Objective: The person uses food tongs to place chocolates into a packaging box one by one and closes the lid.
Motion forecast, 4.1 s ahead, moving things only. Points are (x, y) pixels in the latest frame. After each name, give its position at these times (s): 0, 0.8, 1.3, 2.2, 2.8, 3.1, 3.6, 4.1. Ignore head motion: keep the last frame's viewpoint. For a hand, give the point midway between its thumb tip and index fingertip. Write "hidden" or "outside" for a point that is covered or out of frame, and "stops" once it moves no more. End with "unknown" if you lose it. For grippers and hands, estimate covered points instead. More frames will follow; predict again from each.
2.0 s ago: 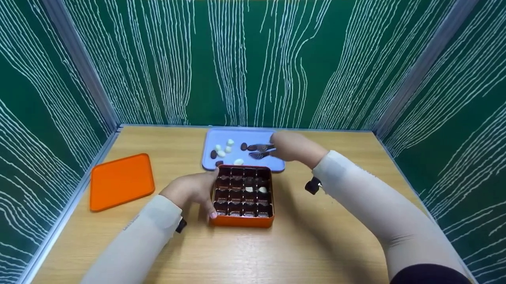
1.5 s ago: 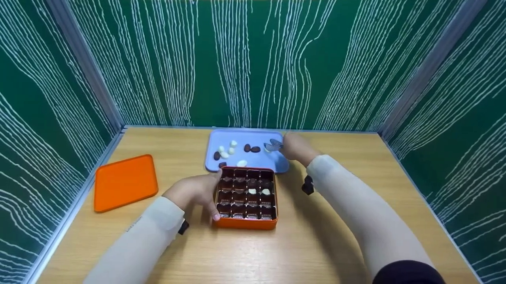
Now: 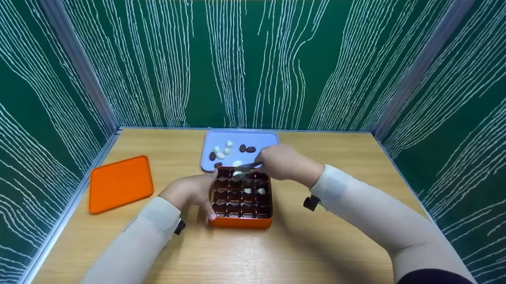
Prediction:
metal food tongs: (248, 169) (238, 180) (241, 178) (248, 157) (261, 151) (252, 159) (269, 151) (273, 148)
oval white chocolate: (237, 174) hidden hidden (235, 190) stops
oval white chocolate: (237, 163) (237, 163) (237, 163) (237, 163) (237, 163) (239, 162) (261, 153) (262, 154)
right hand: (270, 169) (260, 173) (262, 172) (265, 155) (279, 152) (269, 158) (284, 150) (291, 149)

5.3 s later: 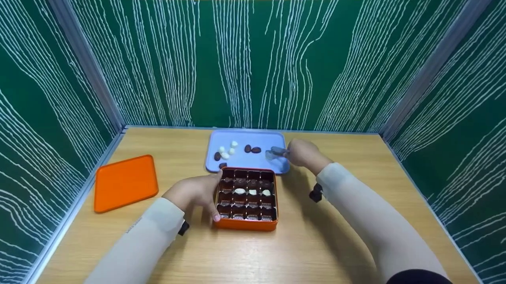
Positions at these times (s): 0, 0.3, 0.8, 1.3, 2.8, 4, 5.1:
metal food tongs: (280, 152) (277, 155) (271, 153) (240, 174) (249, 155) (241, 150) (263, 146)
oval white chocolate: hidden hidden (261, 153) (228, 179) (226, 190) stops
round white chocolate: (232, 151) (232, 151) (232, 151) (232, 151) (232, 151) (233, 152) (252, 156)
right hand: (299, 156) (297, 156) (290, 153) (263, 171) (267, 157) (260, 150) (283, 145)

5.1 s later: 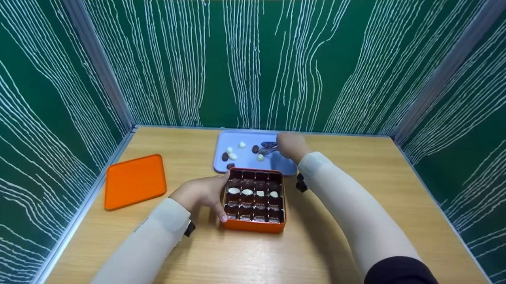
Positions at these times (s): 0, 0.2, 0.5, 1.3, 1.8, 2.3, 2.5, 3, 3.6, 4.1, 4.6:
metal food tongs: (271, 148) (273, 148) (286, 156) (288, 159) (282, 196) (280, 198) (279, 198) (281, 191) (281, 150) (262, 146) (274, 152)
oval dark chocolate: (264, 151) (265, 151) (279, 159) (278, 163) (274, 200) (274, 203) stops
oval dark chocolate: (255, 149) (255, 149) (255, 149) (255, 149) (255, 149) (255, 149) (255, 149) (255, 149) (255, 149) (255, 149) (267, 154)
right hand: (291, 147) (293, 147) (303, 151) (309, 161) (306, 191) (304, 189) (302, 191) (302, 186) (299, 156) (276, 150) (290, 152)

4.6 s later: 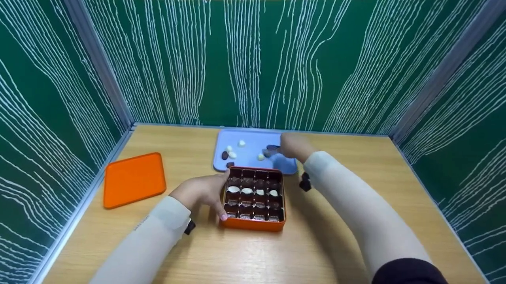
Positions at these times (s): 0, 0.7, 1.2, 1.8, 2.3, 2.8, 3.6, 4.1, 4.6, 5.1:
metal food tongs: (274, 151) (294, 156) (293, 157) (289, 154) (274, 181) (269, 195) (269, 191) (268, 188) (249, 155) (240, 161)
oval dark chocolate: (267, 152) (288, 159) (287, 161) (283, 157) (265, 184) (260, 199) (260, 204) stops
right hand: (290, 151) (311, 155) (311, 156) (309, 157) (295, 182) (290, 189) (290, 185) (290, 185) (269, 160) (261, 162)

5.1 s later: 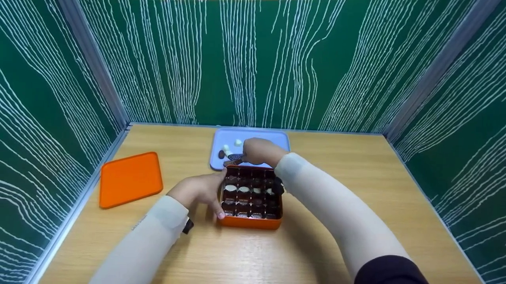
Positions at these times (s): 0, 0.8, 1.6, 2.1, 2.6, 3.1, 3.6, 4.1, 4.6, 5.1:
metal food tongs: (236, 159) (267, 160) (257, 183) (249, 191) (244, 191) (252, 169) (239, 147) (224, 153) (243, 157) (255, 152)
dark chocolate piece: (227, 163) (260, 162) (248, 187) (243, 196) (243, 201) stops
oval dark chocolate: (221, 155) (221, 155) (221, 155) (221, 155) (221, 155) (221, 155) (221, 155) (220, 155) (237, 160) (246, 157)
right hand: (258, 160) (288, 159) (278, 183) (275, 186) (268, 183) (270, 169) (254, 152) (238, 154) (256, 154) (273, 153)

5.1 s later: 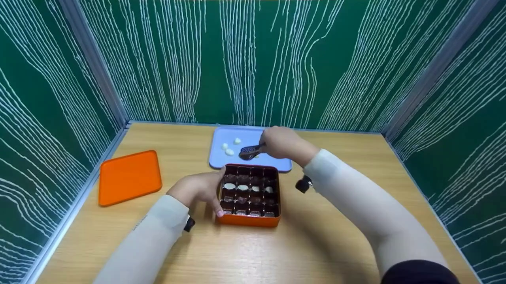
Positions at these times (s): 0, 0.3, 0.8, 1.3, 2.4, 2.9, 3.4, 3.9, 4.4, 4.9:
metal food tongs: (254, 151) (246, 174) (233, 186) (228, 189) (267, 150) (268, 152) (279, 161) (285, 200) (282, 204) (286, 184)
round white chocolate: (257, 153) (257, 153) (257, 153) (257, 153) (257, 153) (258, 153) (269, 161) (274, 204) (271, 211) (271, 214)
oval dark chocolate: (245, 155) (234, 177) (228, 191) (228, 198) stops
right hand: (272, 152) (266, 172) (255, 183) (249, 181) (283, 155) (284, 156) (297, 165) (307, 200) (304, 204) (303, 184)

